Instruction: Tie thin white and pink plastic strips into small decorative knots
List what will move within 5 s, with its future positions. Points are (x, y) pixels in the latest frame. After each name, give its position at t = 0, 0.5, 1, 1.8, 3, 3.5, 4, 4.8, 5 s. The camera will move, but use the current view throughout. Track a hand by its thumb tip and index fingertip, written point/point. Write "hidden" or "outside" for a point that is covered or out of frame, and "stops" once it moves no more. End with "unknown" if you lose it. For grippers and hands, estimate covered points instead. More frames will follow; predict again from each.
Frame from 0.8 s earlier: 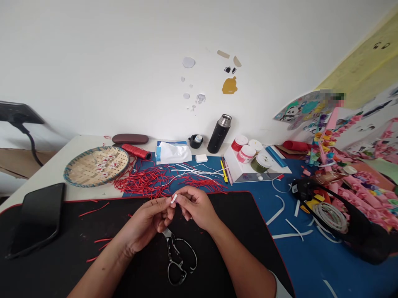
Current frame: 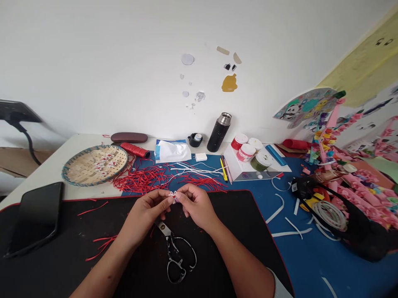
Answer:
left hand: (176, 197)/(174, 198) (178, 195)/(173, 200) (172, 193)/(169, 197) (176, 196)/(174, 196) (177, 204)/(175, 208) (178, 203)/(175, 208) (178, 206)/(173, 212) (178, 207)/(174, 210) (177, 204)/(174, 208)
right hand: (176, 193)/(176, 197) (174, 194)/(176, 200) (174, 193)/(173, 196) (177, 194)/(177, 197) (175, 199)/(173, 198) (176, 199)/(174, 199) (175, 203)/(174, 203) (175, 203)/(176, 205) (177, 196)/(175, 199)

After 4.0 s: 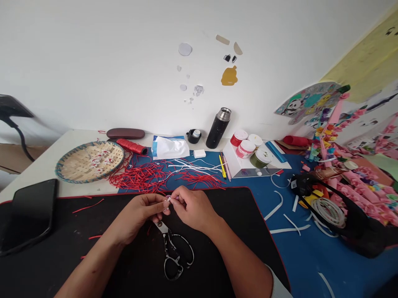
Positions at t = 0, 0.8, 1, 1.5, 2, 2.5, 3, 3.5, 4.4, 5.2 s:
left hand: (175, 204)/(170, 210) (175, 205)/(171, 208) (173, 202)/(171, 206) (175, 203)/(173, 208) (171, 200)/(168, 200) (175, 202)/(173, 199) (173, 198)/(172, 202) (174, 199)/(172, 204) stops

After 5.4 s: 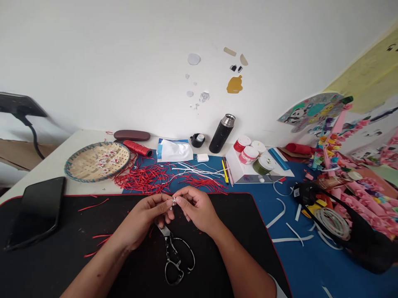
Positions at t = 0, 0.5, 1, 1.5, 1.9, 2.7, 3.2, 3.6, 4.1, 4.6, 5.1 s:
left hand: (177, 201)/(175, 208) (176, 199)/(173, 208) (175, 200)/(173, 208) (174, 199)/(172, 207) (174, 198)/(172, 207) (179, 199)/(175, 202) (180, 201)/(177, 197) (179, 202)/(175, 197) (178, 202)/(177, 198) (179, 201)/(173, 196) (178, 199)/(172, 195)

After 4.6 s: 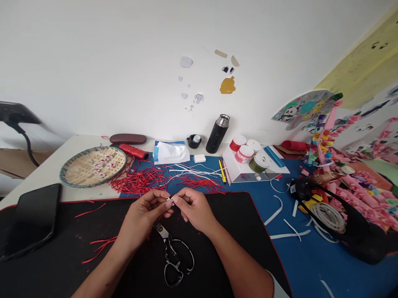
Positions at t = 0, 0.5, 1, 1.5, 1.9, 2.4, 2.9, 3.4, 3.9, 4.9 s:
small white and pink knot: (169, 199) (168, 199) (167, 196) (170, 197) (169, 196) (171, 198) (158, 197) hidden hidden hidden
left hand: (175, 203)/(170, 198) (175, 201)/(170, 197) (169, 198)/(165, 195) (170, 201)/(166, 197) (170, 199)/(166, 195) (172, 200)/(168, 197) (160, 196)/(157, 195) (104, 162)/(102, 166) (108, 166)/(106, 169) (179, 167)/(177, 170)
right hand: (173, 197)/(173, 203) (172, 197)/(173, 202) (171, 198)/(171, 198) (171, 199)/(172, 203) (171, 196)/(172, 201) (171, 197)/(173, 202) (170, 198)/(171, 204) (171, 201)/(169, 206) (168, 205)/(165, 208) (163, 214)/(159, 216)

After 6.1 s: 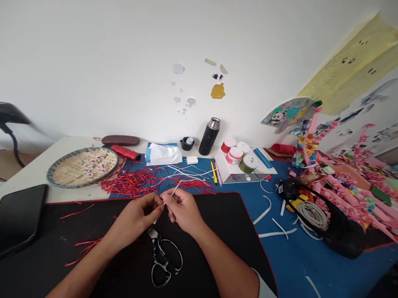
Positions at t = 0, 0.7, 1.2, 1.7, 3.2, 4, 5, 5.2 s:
short pink plastic strip: hidden (172, 204) (172, 204) (172, 204) (172, 204) (160, 195) hidden hidden
long white plastic strip: (173, 191) (153, 208) (151, 204) (145, 183) (171, 149) (133, 188) (154, 196) (152, 197)
left hand: (168, 206)/(160, 214) (158, 199)/(157, 204) (158, 199)/(153, 201) (152, 181)/(148, 183) (165, 142)/(167, 144) (143, 189)/(138, 194) (156, 202)/(154, 208) (155, 202)/(154, 204)
right hand: (162, 193)/(160, 199) (140, 220)/(146, 240) (144, 214)/(142, 230) (136, 225)/(141, 235) (136, 229)/(139, 230) (159, 198)/(151, 201) (152, 206)/(155, 213) (152, 207)/(155, 213)

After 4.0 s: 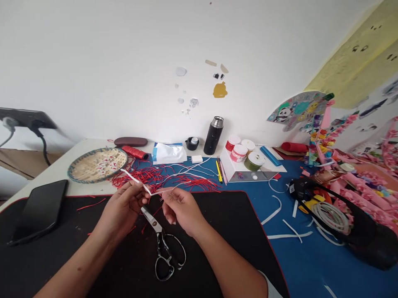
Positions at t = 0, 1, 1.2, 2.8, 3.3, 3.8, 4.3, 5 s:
short pink plastic strip: (164, 190) hidden hidden hidden (164, 198) (168, 198) (166, 198) hidden
long white plastic strip: (138, 181) (157, 191) (155, 191) (151, 218) (158, 204) (158, 206) (156, 207) (155, 213)
left hand: (147, 183)/(143, 188) (158, 195)/(158, 201) (158, 195)/(157, 198) (154, 189)/(156, 183) (77, 219)/(114, 225) unknown
right hand: (161, 191)/(155, 196) (155, 199)/(158, 207) (155, 201)/(159, 207) (150, 202)/(153, 213) (155, 197)/(159, 209) (153, 202)/(157, 215) (151, 200)/(154, 214) (163, 188)/(163, 201)

